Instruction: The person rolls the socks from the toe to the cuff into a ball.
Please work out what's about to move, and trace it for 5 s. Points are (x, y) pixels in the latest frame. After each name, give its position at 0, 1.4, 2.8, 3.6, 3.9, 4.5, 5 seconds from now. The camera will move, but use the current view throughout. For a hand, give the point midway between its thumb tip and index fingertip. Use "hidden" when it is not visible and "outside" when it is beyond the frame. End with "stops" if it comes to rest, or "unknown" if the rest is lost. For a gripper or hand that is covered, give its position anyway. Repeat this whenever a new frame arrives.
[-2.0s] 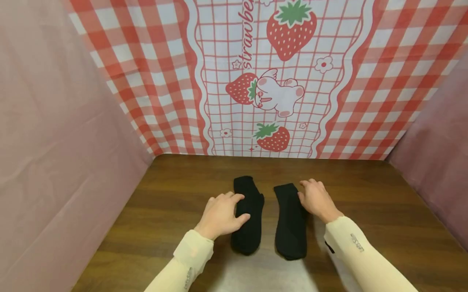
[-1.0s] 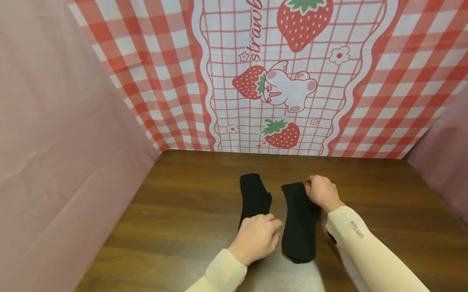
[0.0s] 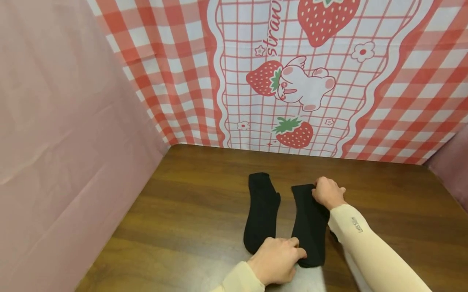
black sock: (310, 224) (302, 212) (269, 207) (263, 211) (264, 213) (268, 214) (269, 217)
left hand: (304, 260) (290, 249) (254, 245) (251, 249) (252, 250) (257, 253) (260, 238)
right hand: (317, 188) (312, 176) (281, 171) (274, 176) (276, 179) (279, 180) (289, 185)

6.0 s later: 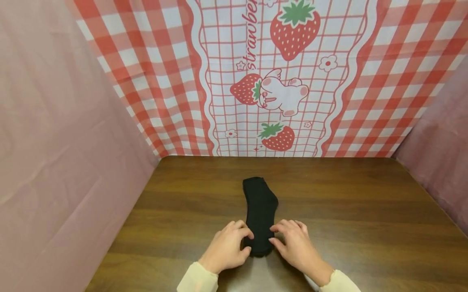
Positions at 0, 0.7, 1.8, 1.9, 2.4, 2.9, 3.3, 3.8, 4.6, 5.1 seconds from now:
right hand: (274, 235) (264, 246) (268, 250) (268, 250) (271, 249) (270, 246) (270, 241) (268, 242) (269, 250) (268, 246)

